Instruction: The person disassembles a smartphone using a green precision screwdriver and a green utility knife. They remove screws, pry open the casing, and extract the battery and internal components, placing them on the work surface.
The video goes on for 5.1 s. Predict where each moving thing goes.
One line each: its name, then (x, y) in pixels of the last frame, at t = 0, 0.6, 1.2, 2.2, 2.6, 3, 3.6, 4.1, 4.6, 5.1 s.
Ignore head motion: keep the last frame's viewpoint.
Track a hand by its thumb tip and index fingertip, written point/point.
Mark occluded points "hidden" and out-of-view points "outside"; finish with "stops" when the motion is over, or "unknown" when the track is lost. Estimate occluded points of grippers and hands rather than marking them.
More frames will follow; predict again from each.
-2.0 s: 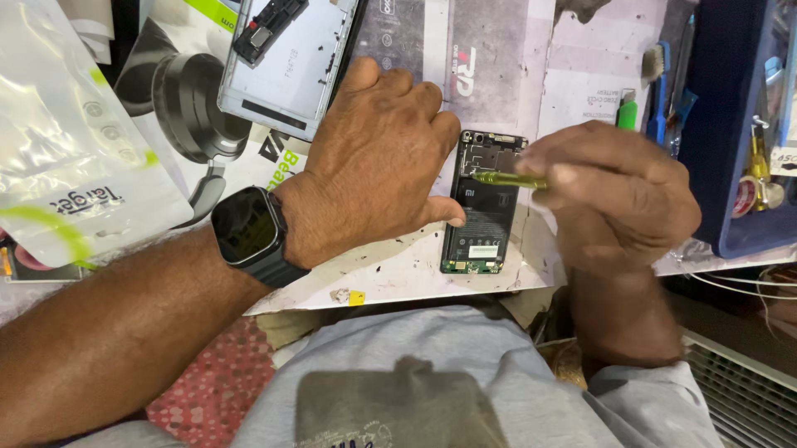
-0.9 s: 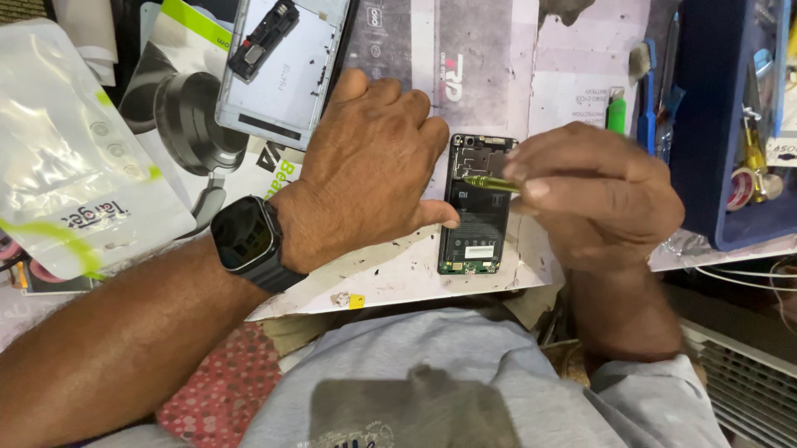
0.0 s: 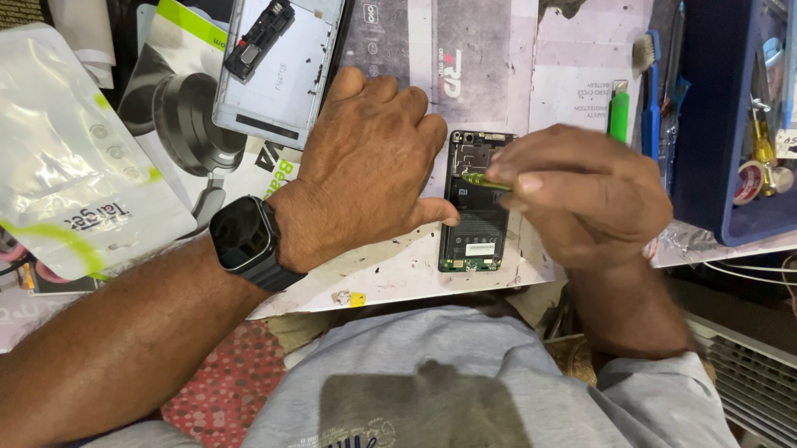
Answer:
green precision screwdriver: (493, 182) (499, 176) (500, 176) (521, 164) (530, 163) (609, 128) (559, 224) (526, 229) (525, 229) (506, 233)
left hand: (451, 228)/(410, 144) (452, 226)/(417, 142) (449, 225)/(411, 146) (445, 221)/(417, 154) (454, 197)/(439, 163) (304, 94)/(301, 107) (468, 208)/(477, 118) (460, 241)/(449, 143) (463, 233)/(456, 140) (461, 234)/(457, 137)
right hand: (507, 194)/(518, 181) (519, 179)/(524, 168) (517, 169)/(525, 155) (548, 163)/(568, 129) (566, 162)/(601, 120) (653, 118)/(702, 75) (556, 218)/(617, 195) (519, 234)/(544, 227) (521, 235)/(535, 221) (500, 235)/(503, 223)

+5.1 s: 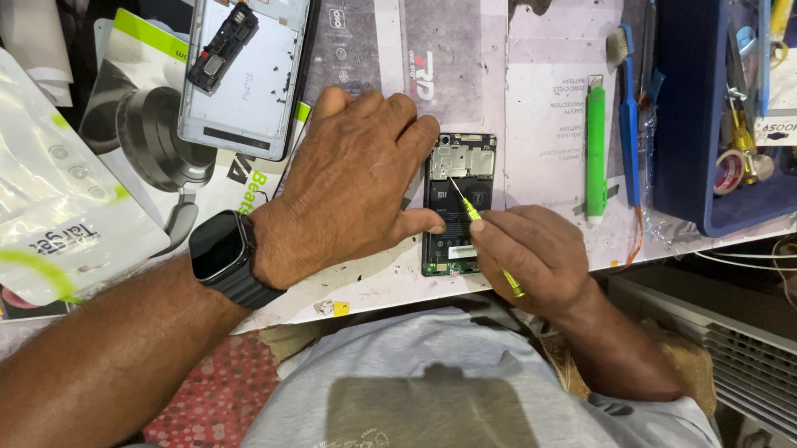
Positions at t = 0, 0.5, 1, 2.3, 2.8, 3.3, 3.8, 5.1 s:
green precision screwdriver: (482, 231) (472, 226) (472, 226) (550, 243) (556, 178) (543, 179) (540, 178) (502, 168)
left hand: (436, 235)/(425, 139) (436, 235)/(426, 141) (437, 236)/(427, 137) (439, 237)/(441, 133) (443, 242)/(434, 136) (442, 243)/(435, 135) (440, 242)/(434, 134) (425, 225)/(426, 114)
right hand: (478, 233)/(477, 222) (475, 243)/(468, 226) (473, 244)/(466, 225) (515, 247)/(528, 226) (535, 183)/(641, 158) (522, 186)/(619, 162) (519, 187)/(614, 160) (521, 172)/(536, 155)

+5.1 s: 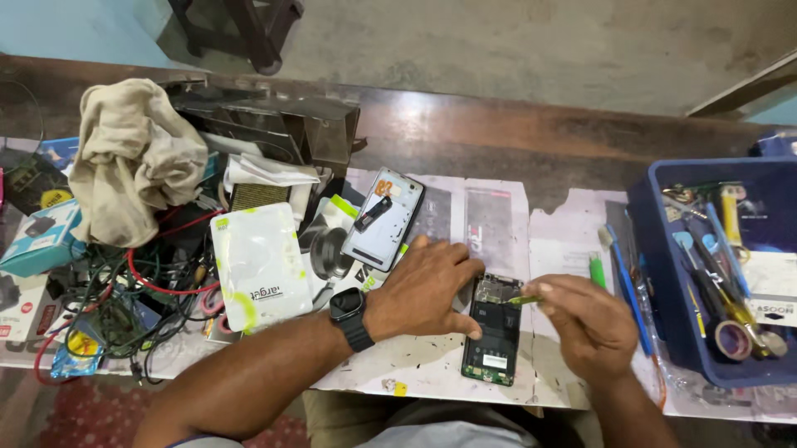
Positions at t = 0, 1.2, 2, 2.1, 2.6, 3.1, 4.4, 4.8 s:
right hand: (537, 306)/(541, 292) (536, 289)/(544, 272) (540, 292)/(546, 274) (537, 293)/(545, 276) (536, 292)/(544, 273) (532, 299)/(538, 284) (537, 293)/(546, 280) (537, 289)/(542, 276)

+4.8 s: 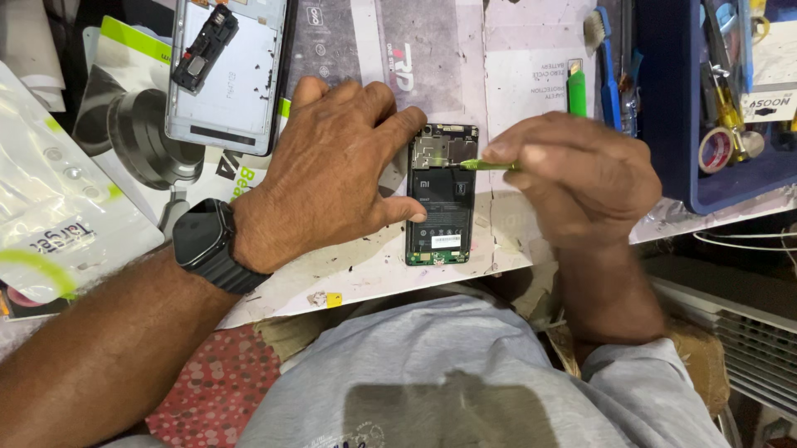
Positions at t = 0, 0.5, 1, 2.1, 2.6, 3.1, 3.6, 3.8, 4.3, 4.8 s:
green precision screwdriver: (491, 165) (491, 172) (490, 170) (497, 157) (580, 119) (526, 210) (495, 225) (490, 223) (488, 228) (471, 235)
left hand: (422, 228)/(419, 118) (420, 229)/(419, 121) (421, 226)/(422, 117) (431, 177)/(419, 157) (210, 100)/(219, 106) (429, 191)/(439, 117) (429, 196)/(430, 135) stops
right hand: (507, 163)/(521, 151) (495, 182)/(519, 158) (490, 179)/(518, 147) (535, 158)/(578, 126) (628, 118)/(681, 81) (531, 211)/(571, 184) (493, 241)/(518, 227) (487, 243)/(504, 227) (487, 247)/(502, 231) (468, 263)/(478, 245)

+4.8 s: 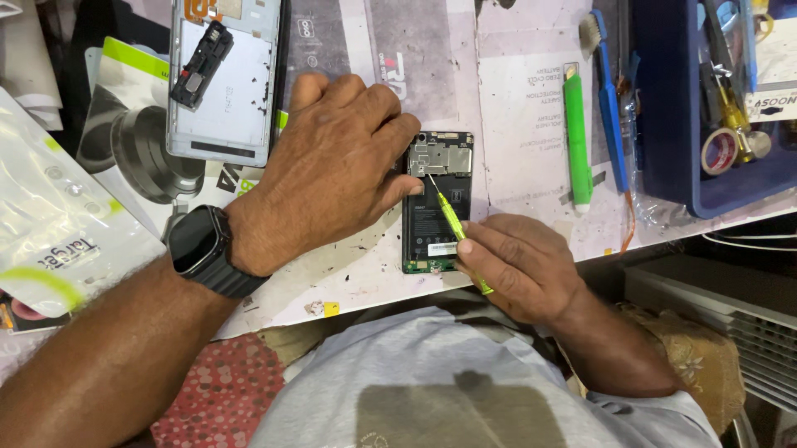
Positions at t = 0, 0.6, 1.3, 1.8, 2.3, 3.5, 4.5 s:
green precision screwdriver: (458, 231) (460, 229) (538, 211) (549, 202) (552, 180) (585, 171) (582, 128)
right hand: (457, 258)/(464, 241) (459, 258)/(466, 239) (550, 226)/(567, 206) (560, 223)/(583, 198) (572, 198)/(575, 174) (600, 173)/(658, 150) (559, 121)/(590, 84)

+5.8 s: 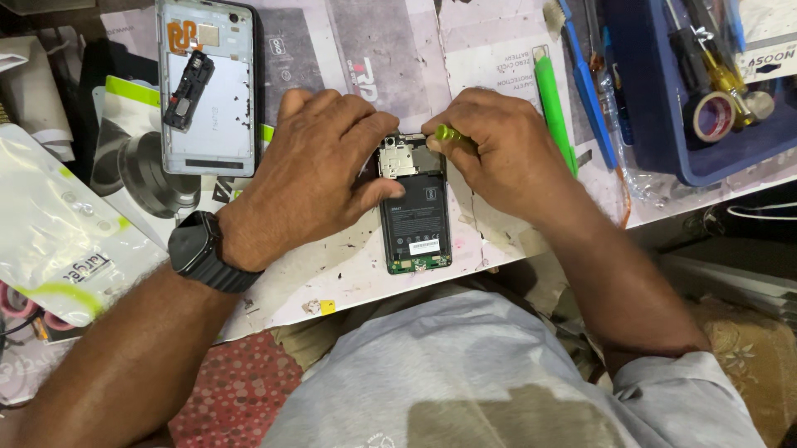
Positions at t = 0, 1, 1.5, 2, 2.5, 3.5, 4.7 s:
green precision screwdriver: (443, 133) (516, 125) (496, 120) (497, 122) (463, 126) (483, 126) (460, 127)
right hand: (432, 144)/(433, 130) (527, 129)/(596, 76) (503, 130)/(564, 74) (505, 134)/(571, 84) (470, 156)/(497, 105) (508, 128)/(526, 109) (485, 128)/(484, 112)

